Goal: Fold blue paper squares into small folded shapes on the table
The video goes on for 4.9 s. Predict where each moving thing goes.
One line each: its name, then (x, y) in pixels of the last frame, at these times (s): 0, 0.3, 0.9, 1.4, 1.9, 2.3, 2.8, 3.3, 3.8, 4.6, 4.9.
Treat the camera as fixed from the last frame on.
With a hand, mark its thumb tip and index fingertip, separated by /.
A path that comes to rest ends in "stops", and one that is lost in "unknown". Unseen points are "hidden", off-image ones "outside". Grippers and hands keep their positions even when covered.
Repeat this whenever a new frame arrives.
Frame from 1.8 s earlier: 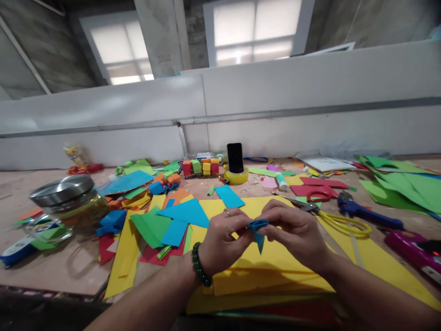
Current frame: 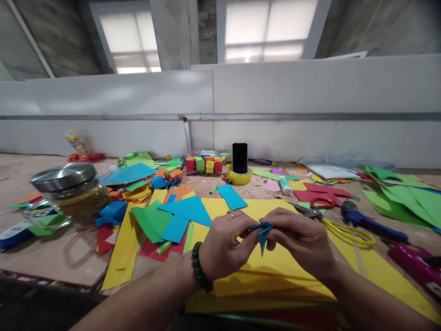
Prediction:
left hand: (262, 233)/(265, 235) (264, 230)/(264, 233) (261, 232)/(273, 234) (268, 236)/(265, 239) (264, 233)/(266, 241) (269, 234)/(260, 239) (266, 237)/(264, 240) (262, 233)/(272, 240) (263, 234)/(278, 238) stops
right hand: (269, 232)/(260, 225) (267, 228)/(263, 227) (270, 230)/(269, 230) (271, 239)/(268, 230) (271, 231)/(263, 229) (268, 234)/(264, 232) (267, 234)/(269, 236) (270, 227)/(270, 229) stops

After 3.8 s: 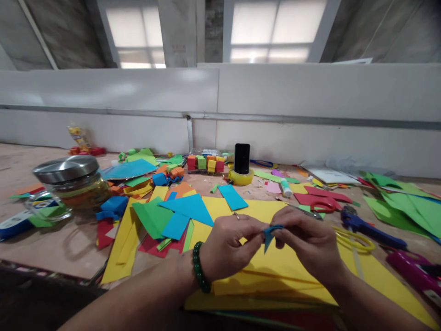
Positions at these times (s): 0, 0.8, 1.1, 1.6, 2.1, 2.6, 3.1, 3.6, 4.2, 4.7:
left hand: (266, 235)/(281, 239) (267, 236)/(281, 237) (268, 237)/(280, 237) (270, 238)/(266, 240) (270, 236)/(265, 242) (267, 234)/(267, 240) (261, 234)/(273, 241) (264, 232)/(276, 233) (262, 232)/(278, 231) (264, 233)/(277, 235)
right hand: (274, 229)/(274, 230) (277, 235)/(275, 231) (279, 235)/(276, 229) (272, 240)/(272, 234) (270, 238)/(269, 233) (272, 236)/(268, 234) (272, 232)/(269, 228) (271, 232)/(272, 230) (272, 232)/(275, 232) (272, 228)/(273, 228)

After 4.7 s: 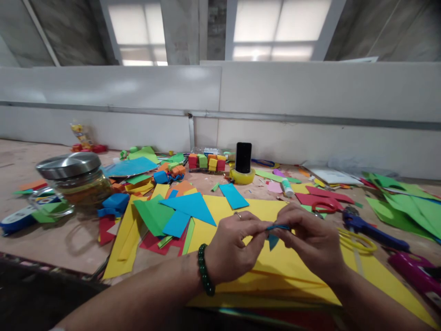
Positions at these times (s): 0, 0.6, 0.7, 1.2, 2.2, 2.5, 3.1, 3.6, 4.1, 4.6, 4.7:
folded blue paper strip: (274, 235) (275, 240) (274, 240) (270, 234) (275, 234) (276, 233) (274, 233) (272, 239) (271, 248) (272, 255) (272, 255)
left hand: (266, 232)/(279, 234) (267, 231)/(275, 231) (267, 232)/(272, 231) (266, 228)/(263, 237) (265, 234)/(275, 233) (267, 230)/(275, 230) (267, 232)/(277, 233) (274, 232)/(277, 232) (269, 228)/(267, 238) (272, 235)/(269, 241) (273, 237)/(271, 238)
right hand: (273, 227)/(275, 228) (271, 228)/(274, 228) (270, 230)/(275, 225) (275, 226)/(267, 218) (274, 226)/(270, 224) (274, 225)/(273, 229) (272, 223)/(276, 226) (273, 222)/(280, 230) (276, 225)/(274, 228) stops

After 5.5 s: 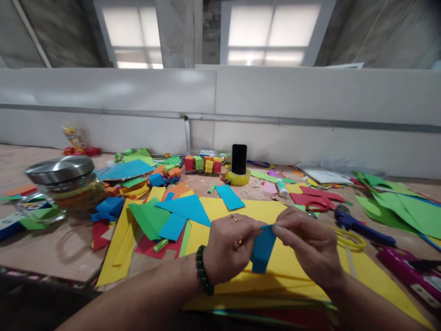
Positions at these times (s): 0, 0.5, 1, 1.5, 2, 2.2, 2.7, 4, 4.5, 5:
folded blue paper strip: (263, 248) (259, 255) (259, 255) (260, 252) (261, 240) (257, 243) (265, 231) (241, 219) (247, 219) (265, 245)
left hand: (257, 232)/(274, 232) (259, 229)/(259, 239) (259, 229)/(260, 243) (269, 232)/(255, 243) (282, 244)/(269, 249) (281, 252)/(271, 250) (278, 255)/(269, 256) (262, 210)/(265, 216) (263, 218)/(269, 228) (282, 256)/(283, 269)
right hand: (274, 227)/(278, 235) (261, 224)/(266, 232) (259, 219)/(263, 228) (263, 217)/(266, 224) (269, 212)/(271, 220) (264, 216)/(267, 223) (277, 208)/(279, 213) (250, 228)/(247, 213) (282, 214)/(274, 218) (280, 235)/(269, 232)

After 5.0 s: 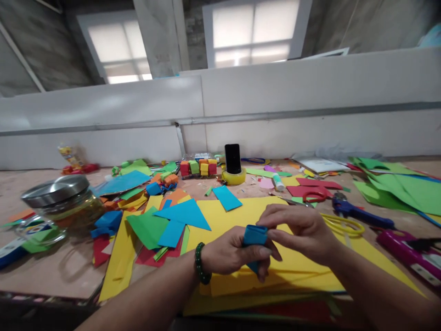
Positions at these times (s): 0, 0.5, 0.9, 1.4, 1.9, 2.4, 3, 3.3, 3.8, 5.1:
left hand: (270, 251)/(277, 264) (276, 252)/(275, 262) (275, 252)/(275, 266) (277, 256)/(279, 270) (269, 237)/(267, 260) (275, 246)/(277, 266) (282, 265)/(282, 263) (261, 231)/(261, 229) (261, 229)/(262, 232) (258, 221)/(250, 227)
right hand: (269, 231)/(259, 229) (261, 229)/(265, 237) (258, 232)/(259, 239) (259, 233)/(260, 240) (255, 235)/(272, 230) (258, 234)/(270, 228) (268, 235)/(271, 225) (265, 230)/(265, 227) (267, 232)/(260, 238) (259, 226)/(263, 238)

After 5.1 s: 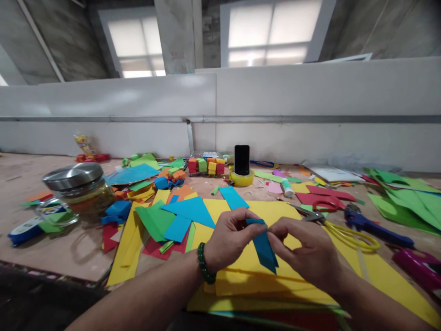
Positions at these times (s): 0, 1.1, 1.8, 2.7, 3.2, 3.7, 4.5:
folded blue paper strip: (263, 244) (256, 222) (262, 235) (240, 219) (258, 246) (257, 244) (260, 251)
left hand: (271, 224)/(261, 230) (253, 209)/(248, 218) (268, 220)/(257, 226) (265, 217)/(273, 219) (292, 277)/(283, 273) (295, 274)/(273, 274) (300, 288)/(270, 283)
right hand: (270, 229)/(274, 242) (270, 218)/(273, 233) (267, 228)/(271, 239) (275, 226)/(272, 235) (270, 239)/(259, 237) (267, 244)/(258, 241) (263, 242)/(260, 246)

